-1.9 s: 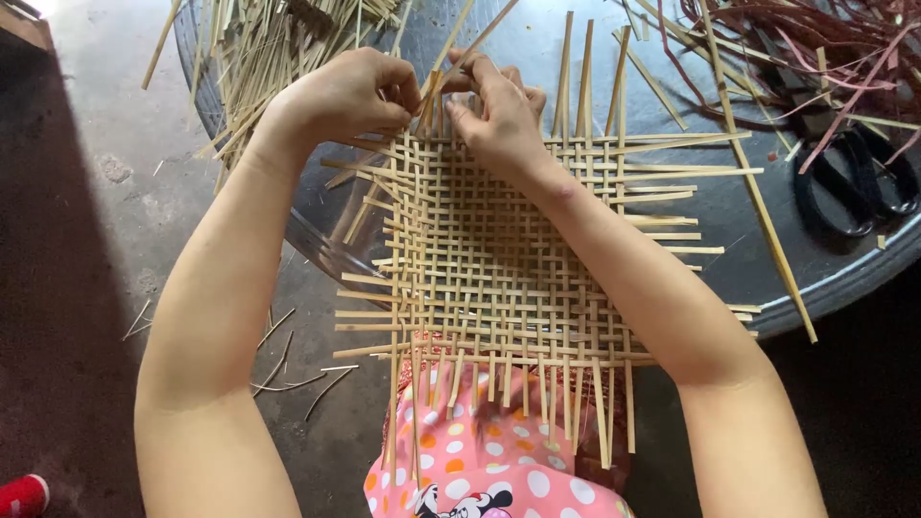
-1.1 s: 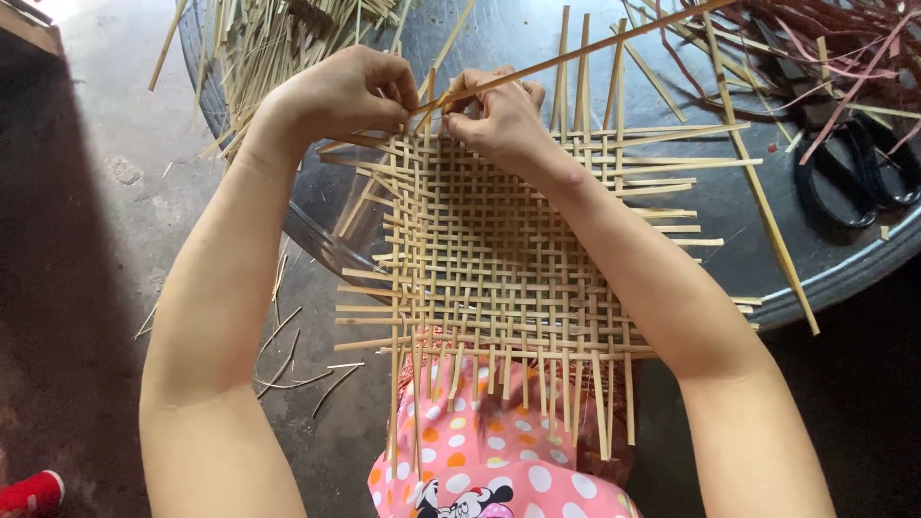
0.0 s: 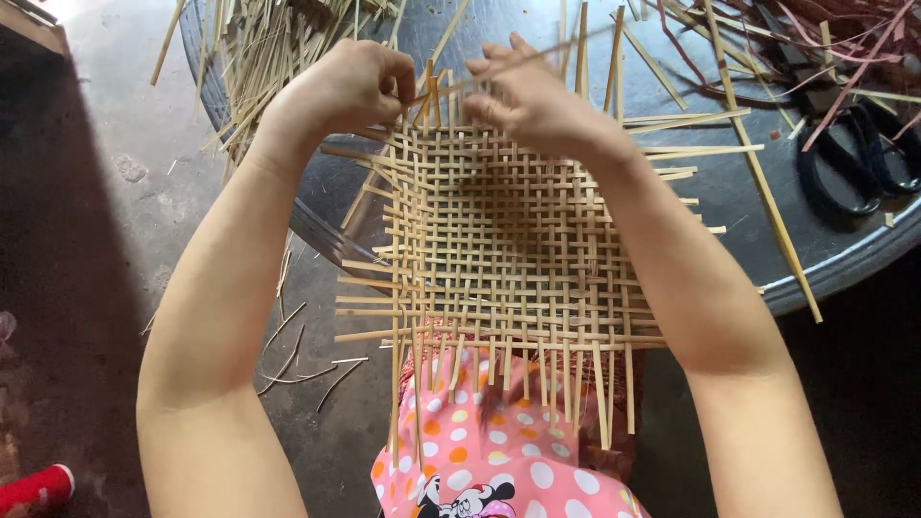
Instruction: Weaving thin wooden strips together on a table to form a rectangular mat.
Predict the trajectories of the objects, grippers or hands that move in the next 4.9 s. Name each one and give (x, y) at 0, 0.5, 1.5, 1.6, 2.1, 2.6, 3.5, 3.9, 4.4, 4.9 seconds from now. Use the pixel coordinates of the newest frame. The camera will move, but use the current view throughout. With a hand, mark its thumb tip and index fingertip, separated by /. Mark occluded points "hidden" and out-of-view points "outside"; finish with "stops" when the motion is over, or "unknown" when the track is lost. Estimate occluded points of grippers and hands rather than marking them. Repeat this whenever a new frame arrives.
long thin bamboo strip: (511, 66) (500, 63) (500, 69) (500, 70) (500, 71) (502, 72) (512, 59) (507, 35) (528, 53) (506, 38)
left hand: (387, 107)/(405, 112) (414, 65)/(432, 54) unknown
right hand: (465, 94)/(469, 60) (510, 45)/(515, 47) (519, 63)/(513, 52) (520, 62)/(513, 52) (520, 64)/(514, 54) (519, 65)/(513, 59) (488, 132)/(514, 156) (468, 102)/(467, 70) (474, 98)/(466, 89) (491, 97)/(493, 57)

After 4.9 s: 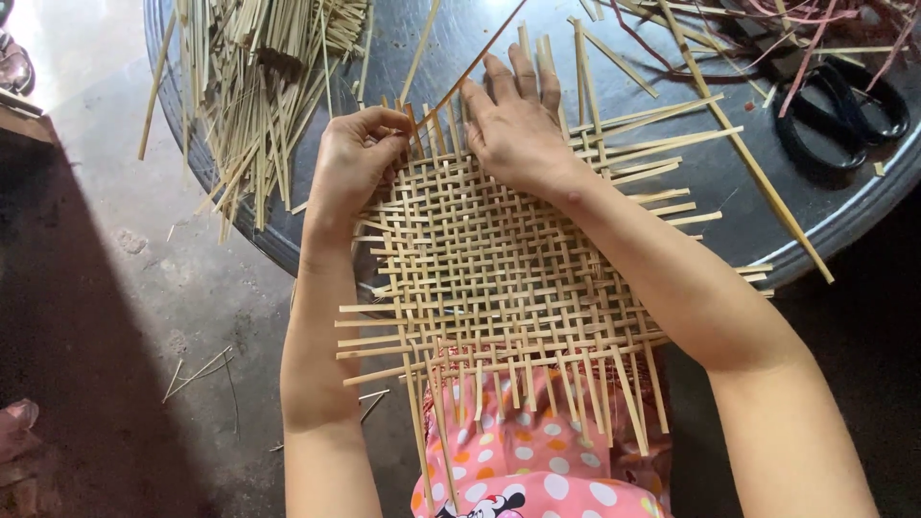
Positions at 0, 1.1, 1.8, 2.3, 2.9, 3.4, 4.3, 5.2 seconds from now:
long thin bamboo strip: (471, 68) (482, 87) (473, 69) (473, 70) (473, 68) (475, 79) stops
right hand: (466, 125)/(461, 85) (496, 124)/(489, 110) (483, 109)/(478, 83) (475, 97)/(483, 78) (497, 95)/(490, 76) (499, 97)/(490, 90) (487, 93)/(479, 96) (489, 98)/(485, 95)

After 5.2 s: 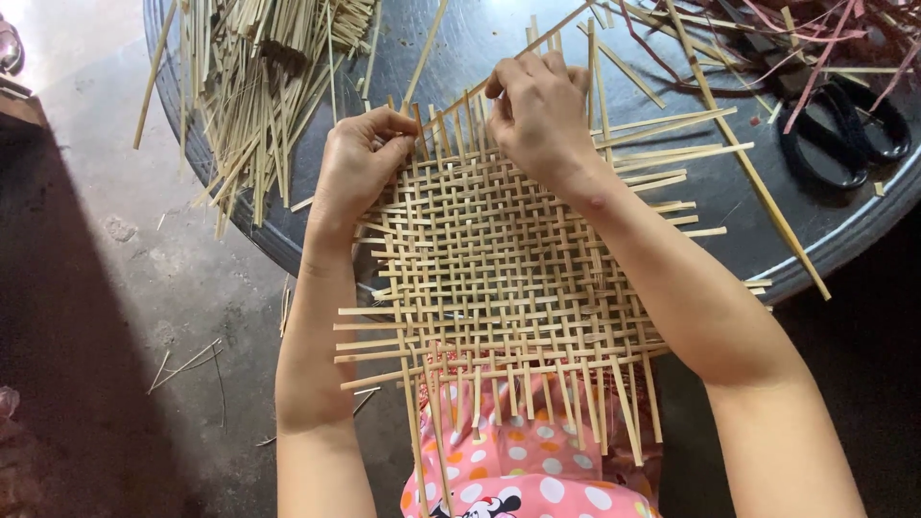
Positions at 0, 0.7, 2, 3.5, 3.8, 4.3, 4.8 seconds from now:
long thin bamboo strip: (484, 83) (490, 97) (500, 97) (501, 90) (500, 81) stops
left hand: (413, 137)/(421, 134) (414, 145)/(422, 141) (455, 128)/(463, 122) (445, 128)/(454, 120) (447, 128)/(456, 119) (450, 122)/(452, 124) (451, 120)/(452, 123)
right hand: (497, 102)/(493, 99) (500, 105)/(492, 75) (505, 114)/(503, 100) (495, 126)/(496, 95) (486, 113)/(485, 87) (484, 111)/(485, 85) (508, 89)/(509, 97)

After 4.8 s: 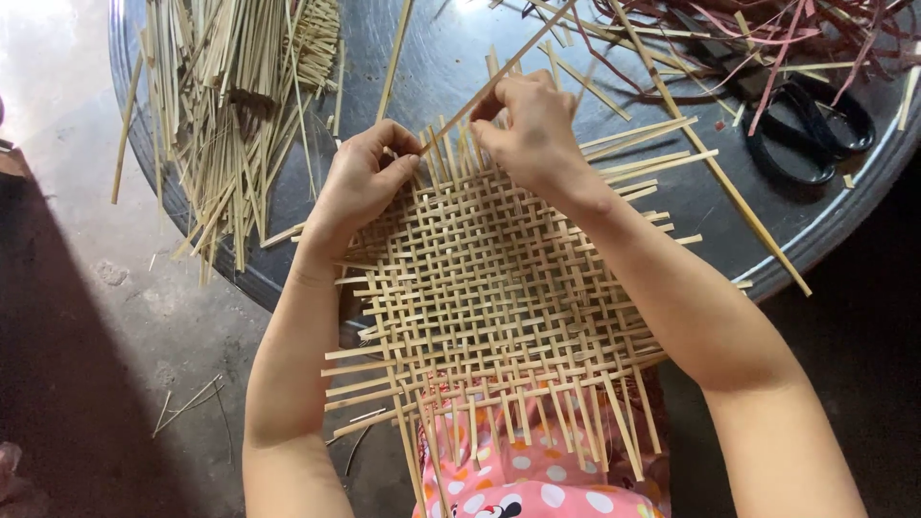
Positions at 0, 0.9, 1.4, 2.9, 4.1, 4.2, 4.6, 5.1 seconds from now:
long thin bamboo strip: (460, 115) (461, 124) (468, 124) (462, 132) (470, 127) stops
right hand: (470, 122)/(472, 129) (490, 145)/(474, 112) (478, 147)/(469, 154) (501, 125)/(488, 100) (503, 71)/(509, 127) (508, 70)/(513, 133) (532, 122)/(516, 118) (530, 114)/(511, 117)

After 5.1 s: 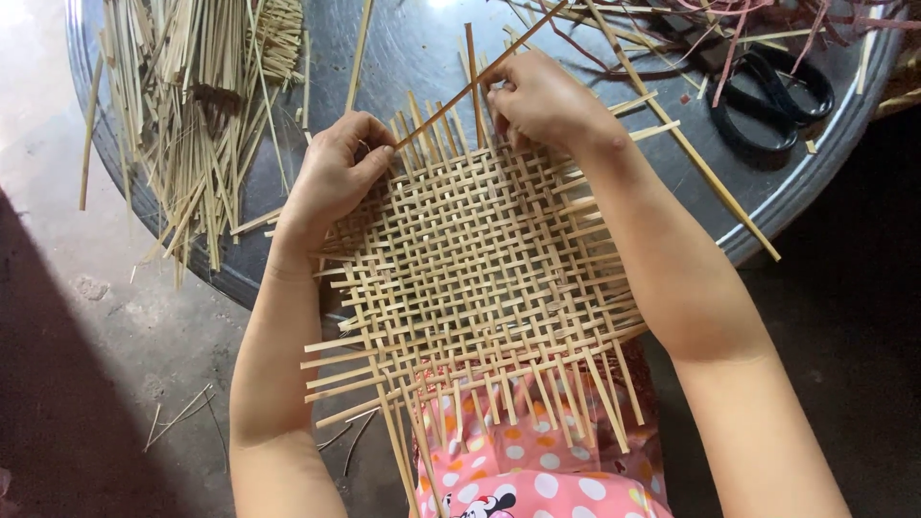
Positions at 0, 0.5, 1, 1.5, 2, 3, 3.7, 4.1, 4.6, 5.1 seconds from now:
long thin bamboo strip: (439, 112) (440, 114) (440, 116) (447, 115) (452, 108) (451, 117) (448, 139) (419, 144) (395, 155) (394, 157)
left hand: (389, 150)/(391, 155) (387, 151)/(390, 155) (388, 151)/(390, 155) (394, 152)/(394, 154) (397, 150)/(397, 153) (395, 152)/(397, 153) (389, 147)/(394, 130) (191, 99)/(211, 100) (291, 196)/(286, 173) (309, 208)/(303, 196)
right hand: (497, 93)/(479, 97) (485, 89)/(493, 110) (508, 108)/(513, 127) (547, 88)/(532, 100) (518, 88)/(525, 105) (546, 88)/(539, 93) (557, 97)/(561, 100) (565, 85)/(561, 93) (561, 90)/(548, 103) (568, 110)/(558, 114)

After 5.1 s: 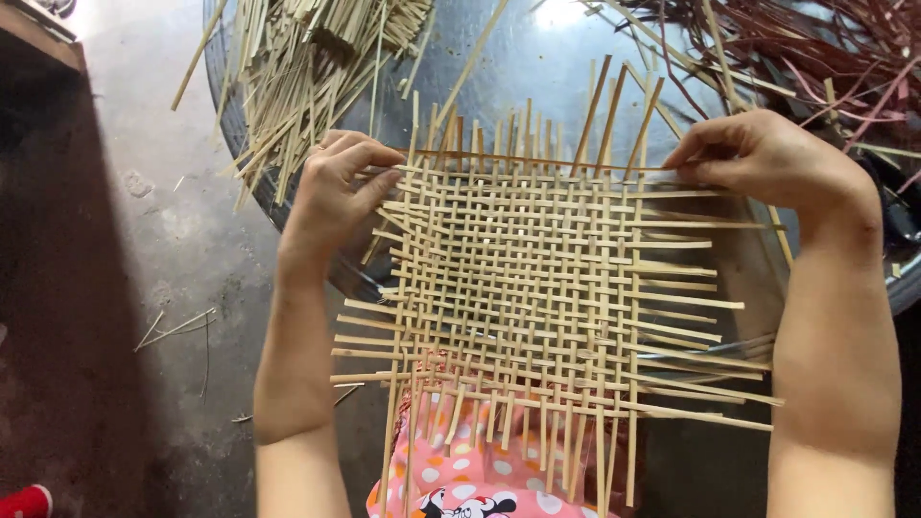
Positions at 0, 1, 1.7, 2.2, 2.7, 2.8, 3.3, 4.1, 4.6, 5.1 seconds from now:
long thin bamboo strip: (497, 157) (528, 155) (523, 146) (526, 147) (526, 153) (525, 153) (527, 161) (514, 163) (506, 167) (508, 169)
left hand: (402, 175)/(401, 161) (433, 201)/(442, 147) (359, 214)/(349, 236) (404, 170)/(403, 167) (450, 150)/(454, 146) (452, 154)/(453, 152) (453, 160)/(454, 140) (476, 168)/(478, 157) (471, 167)/(473, 161) (443, 151)/(429, 170)
right hand: (681, 175)/(668, 174) (670, 166)/(665, 166) (593, 188)/(611, 137) (595, 191)/(612, 141) (598, 191)/(622, 158) (599, 190)/(622, 161) (604, 189)/(608, 154) (548, 187)/(542, 153) (548, 182)/(539, 158) (532, 180)/(535, 159)

